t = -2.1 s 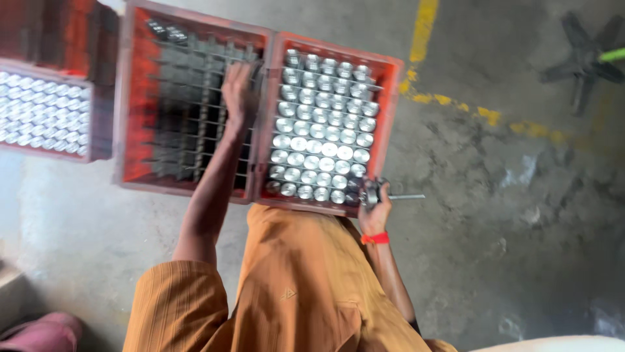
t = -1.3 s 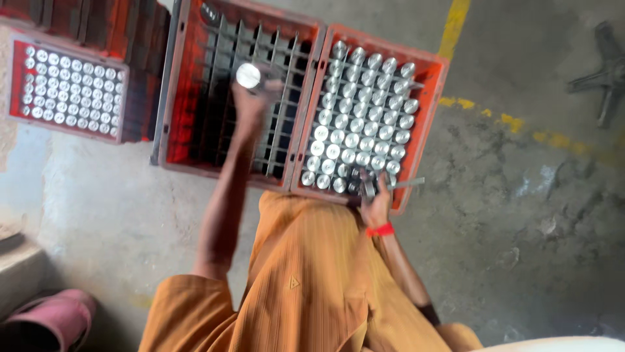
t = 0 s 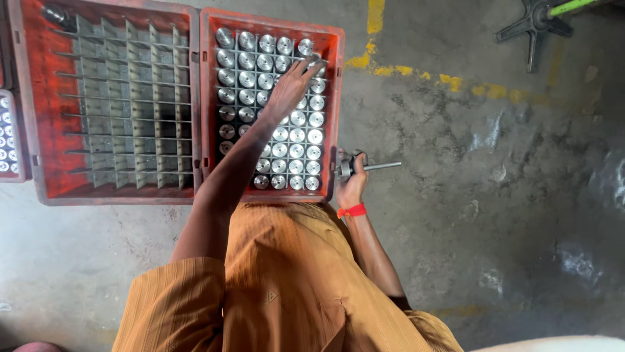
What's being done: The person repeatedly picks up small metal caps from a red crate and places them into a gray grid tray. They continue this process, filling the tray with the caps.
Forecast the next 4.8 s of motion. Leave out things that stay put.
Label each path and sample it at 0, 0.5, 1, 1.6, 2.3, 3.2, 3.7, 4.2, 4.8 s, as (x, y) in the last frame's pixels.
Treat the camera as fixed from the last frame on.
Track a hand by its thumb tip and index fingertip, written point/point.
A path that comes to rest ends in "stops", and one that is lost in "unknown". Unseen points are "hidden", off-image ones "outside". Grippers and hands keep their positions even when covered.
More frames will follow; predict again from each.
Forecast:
metal gauge tool with rod handle: (352, 166) (333, 182) (315, 184) (288, 170) (364, 176) (274, 217) (304, 215) (398, 152) (395, 145)
red crate of shiny metal caps: (271, 108) (271, 108) (271, 108) (271, 108) (271, 108) (272, 109) (290, 135) (315, 160) (309, 188)
shiny metal cap: (57, 17) (57, 17) (27, 35) (275, 180) (315, 57) hidden hidden hidden hidden
left hand: (309, 78)/(328, 57) (76, 22)/outside (53, 47)/(26, 27) (281, 192)/(273, 182) (322, 65)/(323, 35) (236, 202)/(245, 183) (281, 205)/(283, 200) (265, 162)/(235, 169) (258, 207)/(256, 211)
right hand: (364, 151)/(353, 151) (346, 165)/(337, 164) (325, 166)/(317, 166) (290, 151)/(282, 156) (380, 158)/(371, 157) (273, 200)/(276, 182) (301, 188)/(299, 195) (381, 162)/(382, 160) (383, 158)/(382, 155)

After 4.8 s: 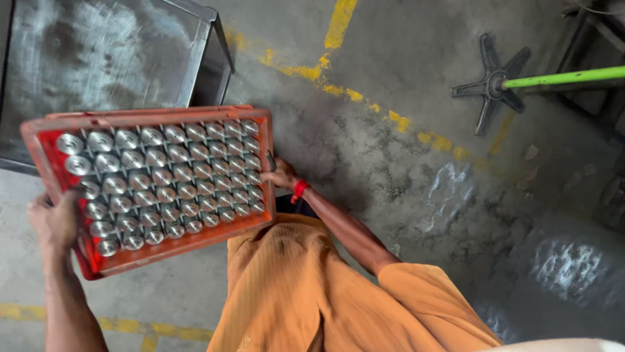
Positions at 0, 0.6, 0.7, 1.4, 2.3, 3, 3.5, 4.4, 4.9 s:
metal gauge tool with rod handle: (272, 164) (354, 183) (354, 178) hidden (281, 168) (119, 152) (39, 66) (190, 133) (6, 123)
red crate of shiny metal caps: (156, 186) (296, 185) (301, 175) (312, 125) (328, 111) stops
red crate with gray grid: outside outside outside outside outside outside outside (128, 76) (147, 48)
dark metal ring gauge: hidden hidden hidden hidden (205, 156) (11, 181) hidden hidden outside
left hand: (75, 192)/(78, 196) (260, 162)/(250, 166) (273, 145)/(262, 150) (311, 87)/(301, 91) (213, 151)/(212, 145) (20, 172)/(7, 164) outside (21, 102)/outside outside
right hand: (251, 175)/(259, 172) (338, 180)/(345, 183) (338, 172)/(346, 177) (339, 123)/(347, 128) (267, 145)/(262, 155) (91, 113)/(96, 130) outside/(40, 73) (174, 115)/(200, 122) outside

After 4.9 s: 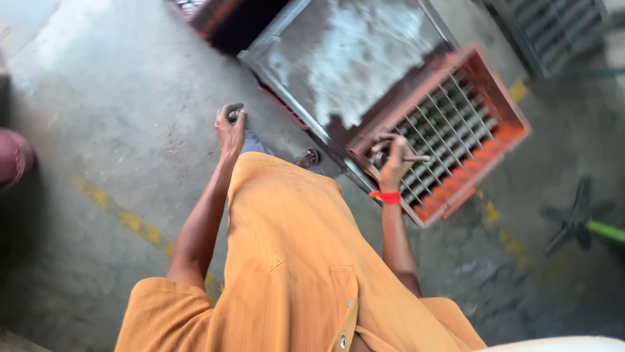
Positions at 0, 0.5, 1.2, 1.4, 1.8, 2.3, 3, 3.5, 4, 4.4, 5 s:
metal gauge tool with rod handle: (389, 156) (171, 9) outside outside (181, 37) (212, 86) (256, 153) (300, 185) (285, 156) (295, 137) (299, 151)
red crate of drilled metal caps: outside outside outside outside outside (191, 39) (166, 81) (267, 100) (317, 76) (350, 67) (363, 64)
dark metal ring gauge: (233, 112) (98, 57) (98, 46) (100, 42) outside hidden hidden hidden hidden hidden hidden
left hand: (244, 107)/(240, 101) (105, 31)/(101, 32) (112, 34)/(110, 34) (116, 30)/(113, 29) outside outside outside/(86, 13) (268, 15)/(250, 9) (378, 29)/(369, 8) (428, 53)/(427, 23) (445, 53)/(472, 6)
right hand: (402, 136)/(383, 135) outside/(150, 7) outside outside (170, 8)/(178, 21) (204, 68)/(218, 75) (236, 150)/(252, 150) (290, 172)/(294, 174) (288, 134)/(292, 136) (306, 112)/(306, 118) (311, 124)/(302, 127)

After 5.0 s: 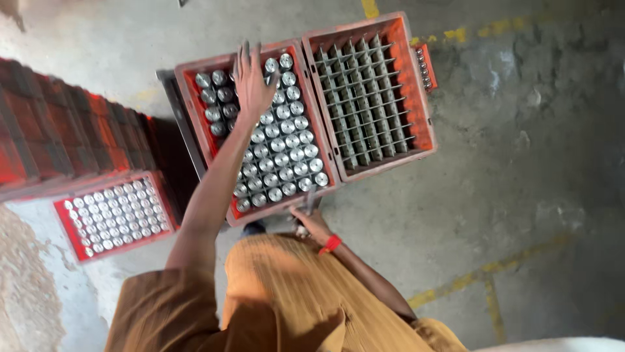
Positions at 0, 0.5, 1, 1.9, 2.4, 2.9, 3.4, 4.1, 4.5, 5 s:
metal gauge tool with rod handle: (306, 220) (431, 74) (412, 74) (415, 72) (436, 81) (383, 153) (381, 162) (383, 140) (393, 122) (400, 128)
red crate of drilled metal caps: (259, 132) (251, 124) (259, 135) (269, 144) (275, 152) stops
dark metal ring gauge: hidden hidden (212, 193) (213, 194) (241, 184) (270, 175) (299, 165) hidden hidden hidden
shiny metal cap: hidden (315, 174) (315, 174) (315, 174) (315, 174) (310, 174) (320, 165) (373, 157) (362, 163) (348, 170)
left hand: (285, 64)/(257, 28) (213, 183)/(182, 188) (216, 172)/(196, 178) (218, 169)/(195, 177) (275, 175)/(269, 167) (299, 170)/(306, 161) (326, 172)/(313, 160) (375, 166)/(363, 158) (339, 179)/(337, 170) (303, 176)/(289, 162)
right hand: (288, 200)/(287, 205) (412, 72)/(426, 52) (394, 88)/(394, 55) (398, 83)/(397, 55) (442, 60)/(432, 68) (381, 136)/(372, 148) (377, 149)/(372, 150) (367, 134)/(363, 129) (384, 110)/(382, 106) (397, 109)/(390, 120)

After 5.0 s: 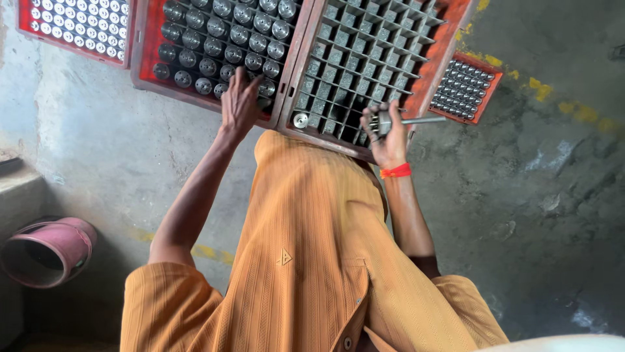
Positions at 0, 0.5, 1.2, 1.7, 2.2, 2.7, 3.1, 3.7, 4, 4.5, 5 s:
metal gauge tool with rod handle: (387, 122) (355, 126) (357, 125) (381, 127) (366, 130) (354, 115) (359, 126) (376, 137) (369, 132) (379, 127) (375, 143)
dark metal ring gauge: hidden (266, 57) hidden hidden (237, 45) hidden hidden hidden hidden hidden hidden
shiny metal cap: (267, 88) (248, 63) (339, 134) (305, 102) stops
shiny metal cap: (271, 68) (271, 68) (271, 68) (271, 68) (255, 61) (329, 122) (334, 135) (316, 124) stops
shiny metal cap: (246, 80) (246, 80) (246, 80) (246, 80) (246, 80) (246, 80) (246, 80) (246, 80) (247, 80) (345, 121) (363, 153)
left hand: (265, 98)/(260, 75) (284, 73)/(281, 58) (343, 154)/(336, 136) (285, 106)/(291, 98) (271, 74)/(260, 51) (331, 132)/(326, 121) (338, 154)/(328, 135) (251, 97)/(248, 82) (256, 87)/(244, 70) (350, 127)/(341, 116) (362, 169)/(356, 155)
right hand: (398, 102)/(384, 108) (358, 108)/(356, 108) (358, 104)/(361, 98) (384, 111)/(386, 107) (369, 112)/(370, 109) (356, 95)/(358, 91) (361, 106)/(362, 101) (379, 121)/(382, 117) (371, 119)/(372, 115) (381, 107)/(384, 101) (370, 123)/(369, 117)

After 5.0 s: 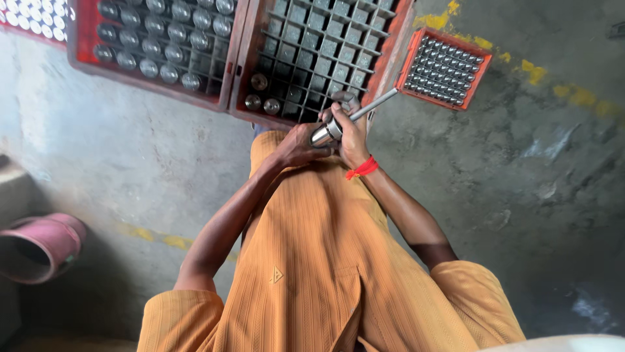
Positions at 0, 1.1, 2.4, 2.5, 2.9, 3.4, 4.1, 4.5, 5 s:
metal gauge tool with rod handle: (340, 126) (342, 120) (333, 111) (332, 116) (360, 108) (347, 118) (332, 112) (332, 123) (363, 117)
shiny metal cap: (321, 136) (279, 90) stops
shiny metal cap: (199, 41) (199, 41) (313, 119) (314, 123) (297, 115) stops
shiny metal cap: (191, 81) (191, 81) (191, 81) (191, 81) (191, 81) (191, 81) (272, 88) (315, 131) (297, 99)
left hand: (329, 154)/(324, 140) (230, 49)/(211, 27) (319, 135)/(313, 122) (321, 139)/(313, 125) (297, 125)/(305, 110) (215, 93)/(199, 83) (285, 98)/(280, 86) (317, 146)/(314, 132) (279, 118)/(298, 100)
right hand: (333, 105)/(333, 99) (343, 102)/(344, 98) (333, 87)/(336, 81) (326, 93)/(327, 87) (362, 92)/(364, 86) (349, 103)/(350, 99) (333, 91)/(336, 85) (325, 102)/(325, 96) (366, 102)/(369, 96)

